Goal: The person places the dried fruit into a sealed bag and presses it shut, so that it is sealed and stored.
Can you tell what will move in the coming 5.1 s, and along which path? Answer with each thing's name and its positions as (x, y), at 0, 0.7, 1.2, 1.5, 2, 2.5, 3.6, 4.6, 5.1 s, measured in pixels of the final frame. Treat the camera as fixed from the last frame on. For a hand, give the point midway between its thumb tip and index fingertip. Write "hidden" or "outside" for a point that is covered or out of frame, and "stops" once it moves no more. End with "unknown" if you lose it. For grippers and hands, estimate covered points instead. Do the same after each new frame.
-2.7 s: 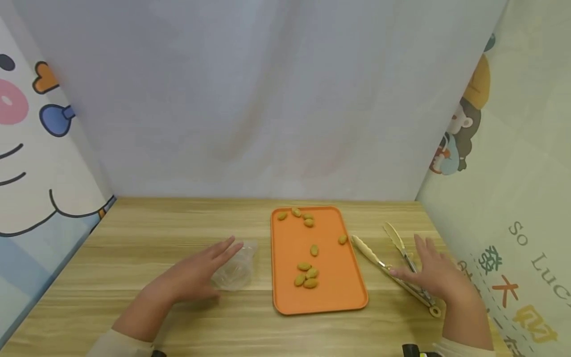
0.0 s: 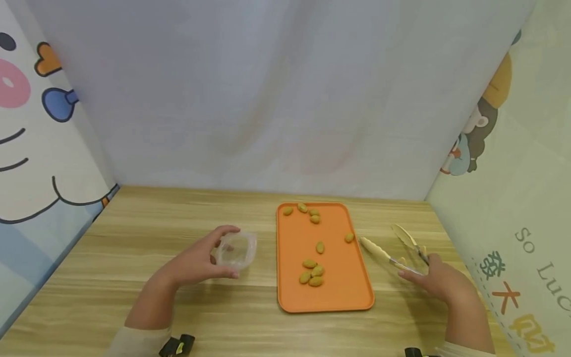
small clear plastic container: (235, 250) (239, 251) (240, 252) (239, 254) (240, 255) (239, 255) (240, 256) stops
metal tongs with yellow tips: (406, 258) (414, 256) (419, 247) (412, 243) (403, 246) (396, 259) (382, 287) (375, 295) (371, 295)
right hand: (406, 258) (407, 257) (405, 257) (400, 254) (393, 254) (388, 266) (376, 290) (374, 298) (371, 297)

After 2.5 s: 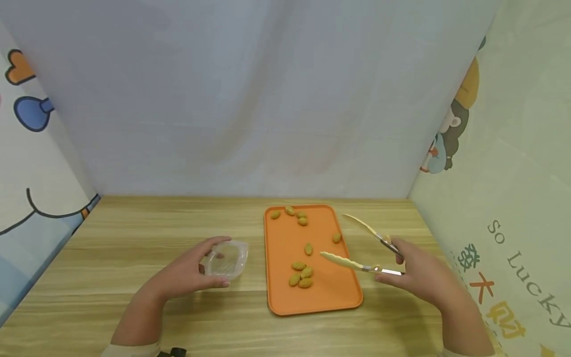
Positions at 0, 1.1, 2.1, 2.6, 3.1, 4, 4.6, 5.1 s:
metal tongs with yellow tips: (377, 255) (364, 282) (359, 290) (356, 290) (354, 290) (354, 287) (345, 279) (343, 275)
almond: (306, 283) (306, 283) (306, 283) (306, 283) (306, 283) (306, 280) (297, 269) (295, 263)
right hand: (374, 263) (363, 288) (362, 295) (359, 295) (358, 295) (359, 292) (351, 286) (348, 282)

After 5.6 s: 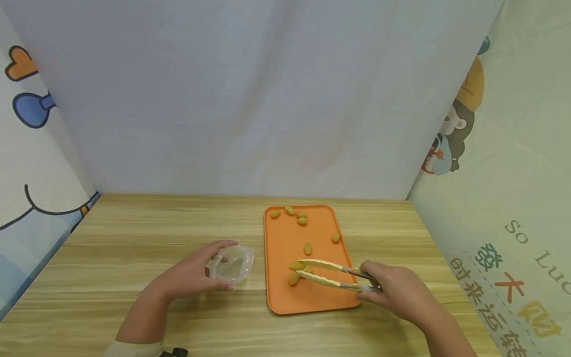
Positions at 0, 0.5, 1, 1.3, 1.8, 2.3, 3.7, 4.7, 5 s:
small clear plastic container: (232, 264) (232, 264) (232, 266) (232, 266) (233, 266) (234, 266) (234, 267) (239, 273) (242, 274)
metal tongs with yellow tips: (347, 278) (343, 275) (337, 271) (331, 269) (325, 266) (319, 264) (293, 264) (316, 261) (336, 264)
almond: (296, 266) (293, 263) (286, 261) (280, 259) (274, 257) (267, 255) (241, 261) (234, 281) (236, 282)
left hand: (236, 258) (236, 258) (236, 259) (236, 258) (237, 259) (238, 259) (240, 260) (243, 266) (246, 267)
right hand: (353, 285) (349, 282) (344, 278) (339, 277) (332, 274) (328, 271) (304, 271) (324, 270) (343, 273)

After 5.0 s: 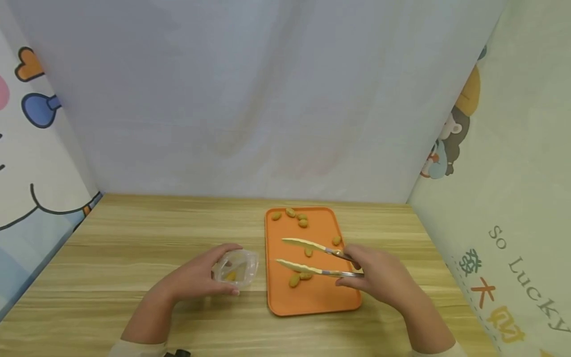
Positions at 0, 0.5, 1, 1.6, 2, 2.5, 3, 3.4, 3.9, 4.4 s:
metal tongs with yellow tips: (328, 262) (344, 269) (354, 277) (357, 285) stops
right hand: (335, 271) (352, 279) (360, 287) (362, 293) stops

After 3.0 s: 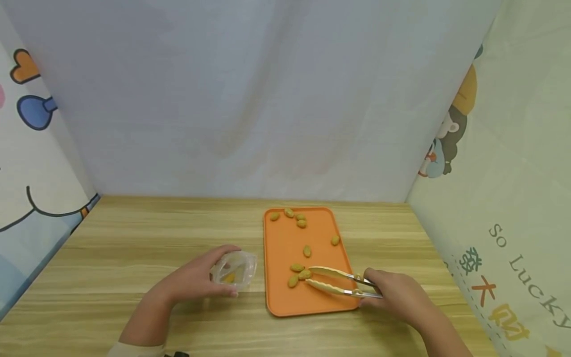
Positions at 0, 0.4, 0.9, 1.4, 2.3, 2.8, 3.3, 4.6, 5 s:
metal tongs with yellow tips: (352, 285) (351, 284) (351, 284) (353, 285) (354, 283) (354, 282) (353, 280) (341, 271) (335, 269)
almond: (305, 274) (305, 274) (305, 274) (306, 274) (305, 273) (306, 271) (303, 268) (289, 260) (283, 260)
right hand: (357, 291) (356, 291) (357, 291) (359, 292) (358, 291) (361, 290) (360, 288) (348, 280) (342, 278)

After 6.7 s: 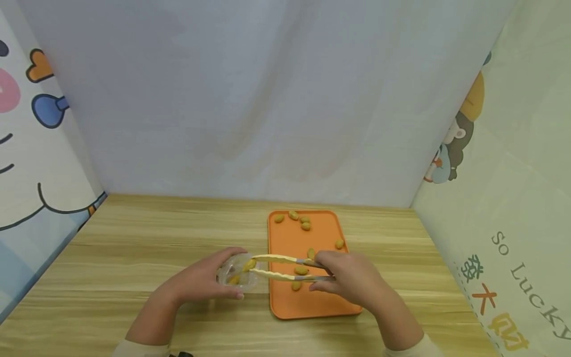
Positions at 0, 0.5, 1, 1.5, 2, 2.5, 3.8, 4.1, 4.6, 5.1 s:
metal tongs with yellow tips: (301, 270) (298, 270) (317, 267) (338, 280) (343, 288) stops
almond: (249, 265) (246, 266) (244, 276) stops
right hand: (312, 278) (309, 277) (325, 276) (345, 288) (350, 296) stops

